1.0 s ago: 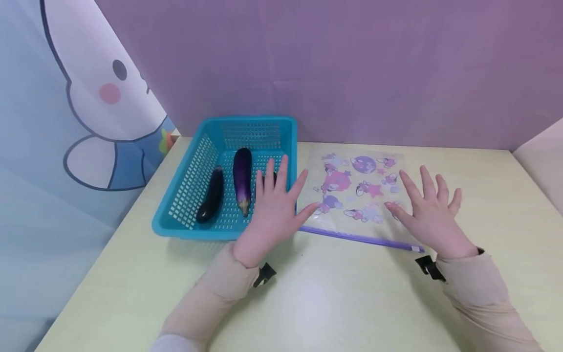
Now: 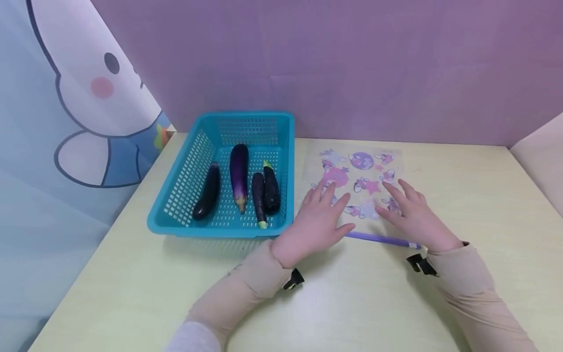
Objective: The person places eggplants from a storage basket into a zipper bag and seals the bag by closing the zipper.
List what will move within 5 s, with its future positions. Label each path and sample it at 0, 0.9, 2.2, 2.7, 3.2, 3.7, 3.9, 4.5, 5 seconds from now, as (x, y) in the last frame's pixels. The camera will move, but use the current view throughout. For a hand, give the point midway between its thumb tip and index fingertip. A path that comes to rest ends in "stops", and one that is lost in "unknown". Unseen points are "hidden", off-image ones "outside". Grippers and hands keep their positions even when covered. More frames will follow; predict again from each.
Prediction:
left hand: (349, 211) (331, 231) (320, 227) (319, 225) (317, 223) (319, 219) (322, 211) (323, 212) (319, 216)
right hand: (379, 195) (370, 214) (367, 233) (371, 232) (380, 222) (382, 220) (382, 218) (381, 212) (381, 209)

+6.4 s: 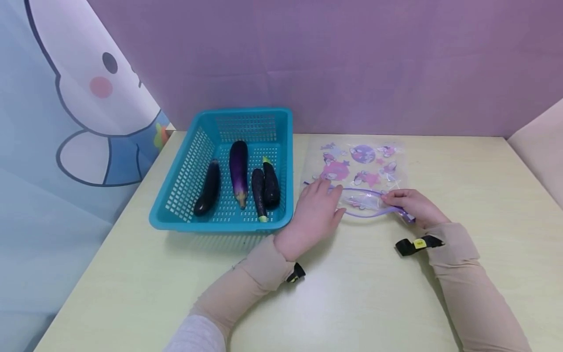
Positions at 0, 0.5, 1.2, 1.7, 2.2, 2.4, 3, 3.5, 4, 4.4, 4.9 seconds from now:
left hand: (341, 199) (346, 206) (337, 200) (323, 189) (301, 168) (296, 164) (275, 146) (259, 144) (246, 153) (234, 156) (222, 161)

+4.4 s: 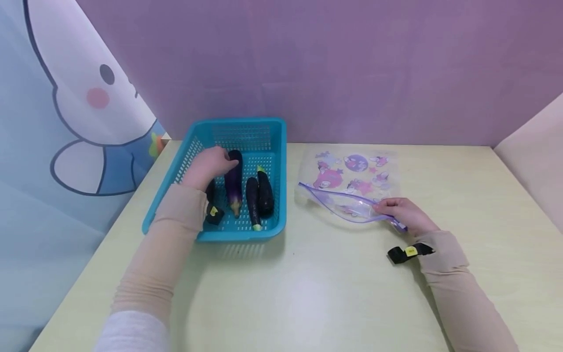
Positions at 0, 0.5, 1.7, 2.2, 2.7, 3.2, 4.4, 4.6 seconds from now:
left hand: (228, 164) (217, 169) unknown

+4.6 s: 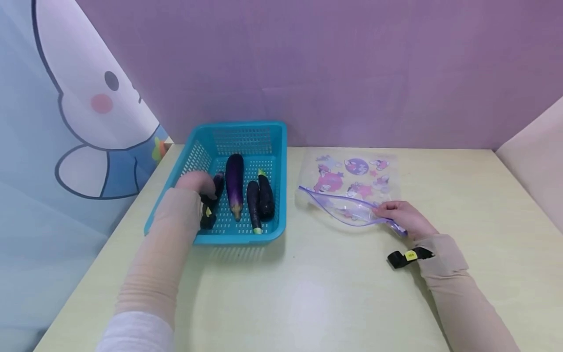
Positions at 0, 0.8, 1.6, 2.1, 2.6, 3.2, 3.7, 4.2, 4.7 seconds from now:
dark glossy eggplant: (211, 198) (212, 198) (211, 194) (210, 190) (211, 182) (222, 172) (237, 166) (250, 168) (257, 163)
left hand: (210, 188) (213, 190) (210, 187) (214, 185) (218, 178) (224, 168) (240, 163) (253, 164) (261, 160)

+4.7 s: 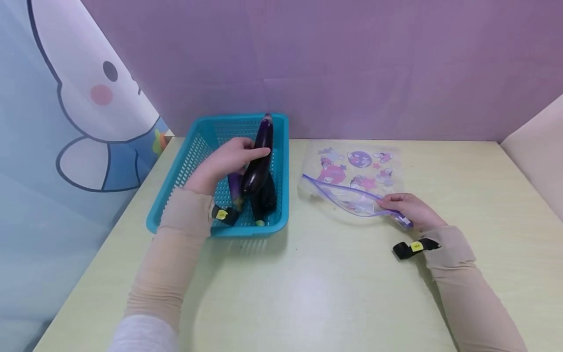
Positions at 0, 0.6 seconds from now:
dark glossy eggplant: (260, 155) (278, 165)
left hand: (264, 153) (284, 162)

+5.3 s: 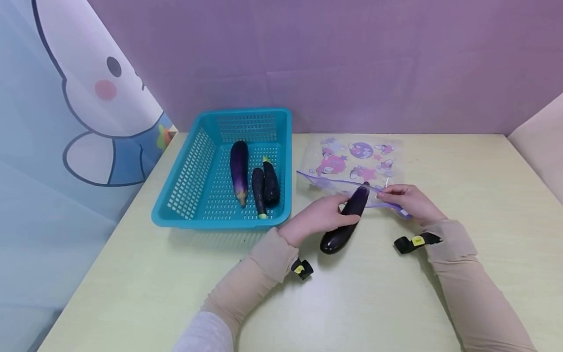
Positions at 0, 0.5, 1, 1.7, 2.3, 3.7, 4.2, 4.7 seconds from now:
dark glossy eggplant: (347, 219) (342, 222) (353, 212) (356, 203) (358, 198) (363, 189) (365, 187) (368, 187)
left hand: (356, 212) (349, 224) (357, 208) (360, 197) (361, 194) (364, 191) (367, 188) (368, 188)

